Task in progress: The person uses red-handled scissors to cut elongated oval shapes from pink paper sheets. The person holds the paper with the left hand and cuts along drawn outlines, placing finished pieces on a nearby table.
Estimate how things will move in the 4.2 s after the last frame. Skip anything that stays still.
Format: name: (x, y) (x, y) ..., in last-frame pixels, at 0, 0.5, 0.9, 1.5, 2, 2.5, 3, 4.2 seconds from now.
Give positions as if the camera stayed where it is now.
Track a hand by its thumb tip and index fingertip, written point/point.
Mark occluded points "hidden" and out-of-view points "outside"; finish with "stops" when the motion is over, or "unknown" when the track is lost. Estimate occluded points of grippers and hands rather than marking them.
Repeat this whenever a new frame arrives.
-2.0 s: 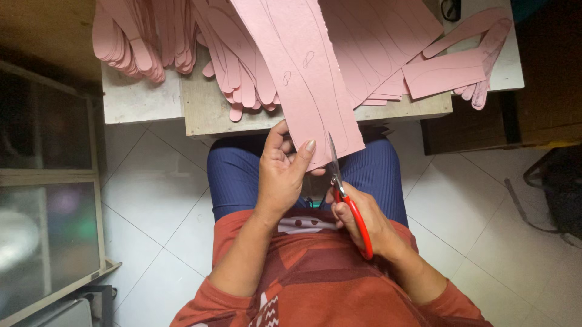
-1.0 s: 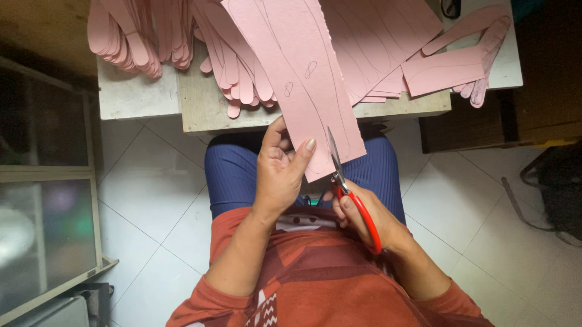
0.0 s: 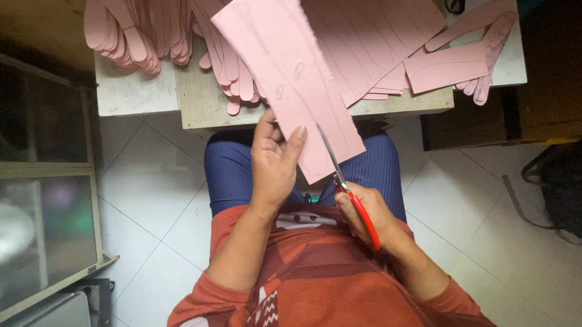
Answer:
pink paper strip with oval outline: (279, 93) (274, 97) (306, 107) (304, 108) (300, 112) (311, 122) (315, 129) (323, 152)
pink paper piece with jagged edge: (311, 74) (305, 75) (336, 89) (334, 91) (329, 94) (340, 103) (347, 107) (348, 122)
left hand: (303, 130)/(290, 105) (295, 130)/(284, 106) (323, 145)/(314, 118) (321, 145)/(313, 119) (301, 135)/(287, 105) (310, 143)/(298, 112) (314, 149)/(303, 118) (317, 145)/(309, 118)
right hand: (337, 194)/(343, 209) (349, 197)/(330, 209) (352, 191)/(345, 208) (350, 189)/(348, 212) (349, 191)/(351, 213) (352, 186)/(347, 211) (354, 187)/(338, 202) (345, 202)/(335, 204)

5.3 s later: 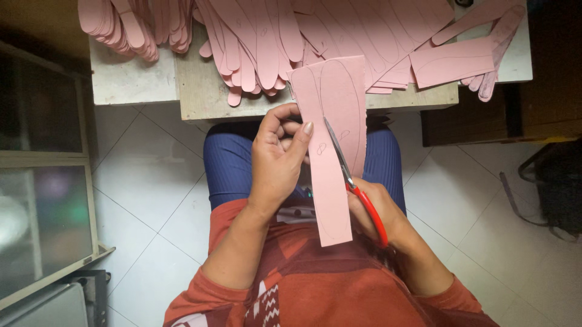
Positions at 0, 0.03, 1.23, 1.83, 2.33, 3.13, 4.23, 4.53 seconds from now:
red-handled scissors: (350, 182) (350, 181) (356, 179) (359, 170) (358, 171) (360, 161) (358, 81) (351, 52)
pink paper strip with oval outline: (324, 154) (324, 157) (335, 166) (346, 179) (347, 179) (347, 168) (348, 105) (339, 71)
pink paper piece with jagged edge: (346, 120) (348, 122) (360, 129) (367, 130) (366, 131) (369, 120) (369, 46) (359, 15)
left hand: (310, 128)/(304, 109) (310, 129)/(304, 109) (308, 119)/(304, 103) (327, 123)/(325, 108) (327, 124)/(324, 109) (323, 108)/(322, 100) (327, 35)/(324, 33) outside
right hand: (344, 192)/(339, 199) (343, 191)/(337, 196) (346, 187)/(347, 191) (340, 193)/(330, 154) (340, 198)/(333, 162) (341, 178)/(346, 173) (349, 95)/(346, 92) (339, 72)/(343, 71)

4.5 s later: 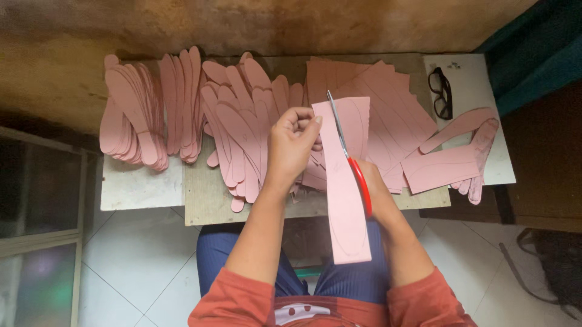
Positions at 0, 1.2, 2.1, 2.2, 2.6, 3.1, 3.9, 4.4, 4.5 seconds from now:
red-handled scissors: (348, 156) (332, 251) (361, 270) (359, 269) (361, 273) (355, 272) (364, 245) (364, 261) (364, 262)
pink paper strip with oval outline: (338, 177) (316, 260) (313, 310) (312, 309) (312, 310) (292, 310) (272, 243) (257, 251) (256, 252)
left hand: (320, 118)/(319, 116) (310, 211)/(306, 207) (336, 239)/(331, 212) (333, 239)/(330, 215) (337, 241)/(335, 220) (326, 242)/(325, 224) (330, 243)/(317, 194) (330, 225)/(323, 203) (329, 228)/(324, 205)
right hand: (338, 174)/(341, 172) (316, 275)/(321, 257) (365, 319)/(334, 261) (363, 316)/(335, 261) (374, 322)/(332, 261) (364, 315)/(343, 284) (372, 271)/(343, 271) (375, 300)/(328, 246) (377, 301)/(330, 254)

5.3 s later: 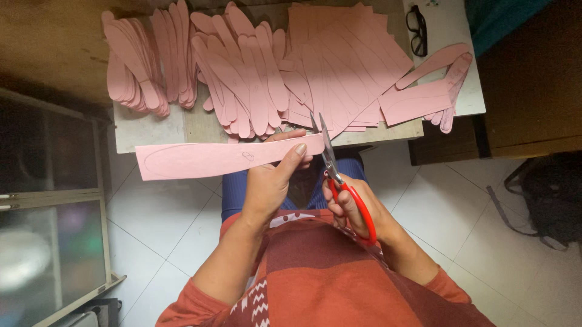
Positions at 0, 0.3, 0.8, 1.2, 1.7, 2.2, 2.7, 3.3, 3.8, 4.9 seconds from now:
red-handled scissors: (334, 175) (330, 175) (333, 171) (335, 175) (336, 189) (336, 195) (337, 187) (341, 189) stops
pink paper strip with oval outline: (236, 157) (230, 148) (238, 136) (238, 124) (244, 110) (252, 107) (266, 95) (289, 102) (280, 103) (292, 115)
left hand: (301, 147)/(302, 133) (306, 145)/(294, 124) (320, 152)/(315, 135) (317, 154)/(306, 129) (309, 168)/(301, 127) (304, 171)/(304, 130) (294, 148)/(276, 121) (310, 159)/(295, 129) (300, 148)/(286, 121) (308, 153)/(296, 129)
right hand: (345, 193)/(329, 201) (337, 194)/(327, 201) (338, 200)/(312, 165) (343, 202)/(318, 183) (336, 211)/(342, 208) (335, 211)/(351, 215) (335, 202)/(346, 208) (334, 201)/(335, 197) (331, 198)/(339, 202) (323, 192)/(311, 179)

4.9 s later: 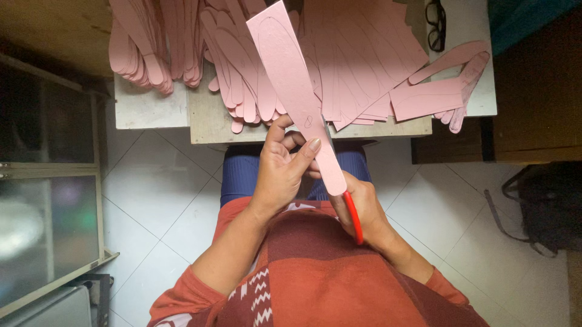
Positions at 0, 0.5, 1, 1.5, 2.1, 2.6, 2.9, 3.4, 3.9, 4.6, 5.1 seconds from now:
red-handled scissors: (344, 183) (354, 166) (339, 179) (333, 184) (335, 185) (334, 181) (341, 170) (345, 171) (344, 169) (343, 155) (339, 150)
pink paper strip with oval outline: (301, 102) (301, 99) (291, 148) (314, 173) (316, 173) (315, 169) (325, 176) (328, 178) (324, 180) (324, 181) (306, 183)
left hand: (315, 142)/(304, 117) (313, 140)/(304, 117) (276, 112)/(274, 98) (303, 131)/(301, 114) (305, 131)/(302, 116) (305, 128)/(295, 110) (320, 134)/(312, 112) (323, 134)/(314, 112) (317, 132)/(314, 118) (324, 127)/(325, 116) (318, 129)/(321, 116)
right hand: (327, 183)/(315, 169) (350, 174)/(340, 195) (333, 196)/(332, 204) (319, 204)/(316, 176) (321, 205)/(318, 185) (320, 202)/(323, 190) (329, 180)/(326, 162) (333, 183)/(329, 176) (339, 181)/(337, 187) (334, 164)/(324, 151) (329, 165)/(326, 151)

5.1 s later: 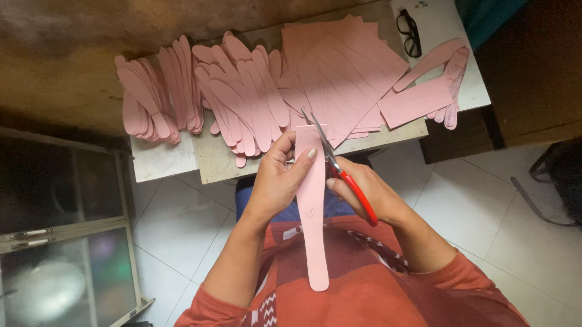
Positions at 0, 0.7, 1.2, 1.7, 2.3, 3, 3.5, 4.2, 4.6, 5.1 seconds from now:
red-handled scissors: (336, 167) (337, 167) (340, 173) (342, 179) (341, 158) (340, 164) (339, 171) (342, 174) (340, 176) (341, 179)
pink paper strip with oval outline: (311, 204) (303, 209) (280, 211) (264, 202) (264, 148) (252, 146) (246, 133) (260, 118) (262, 115) (263, 111)
left hand: (312, 152)/(314, 140) (315, 157)/(318, 143) (311, 166)/(317, 151) (296, 174)/(305, 166) (316, 140)/(325, 145) (310, 144)/(317, 143) (303, 147)/(310, 147) (309, 146)/(306, 139) stops
right hand: (330, 183)/(325, 170) (328, 180)/(319, 158) (338, 191)/(343, 186) (349, 197)/(355, 201) (340, 169)/(322, 169) (344, 177)/(326, 179) (341, 183)/(344, 199) (337, 186)/(334, 186) (338, 186)/(337, 196) (338, 188)/(351, 202)

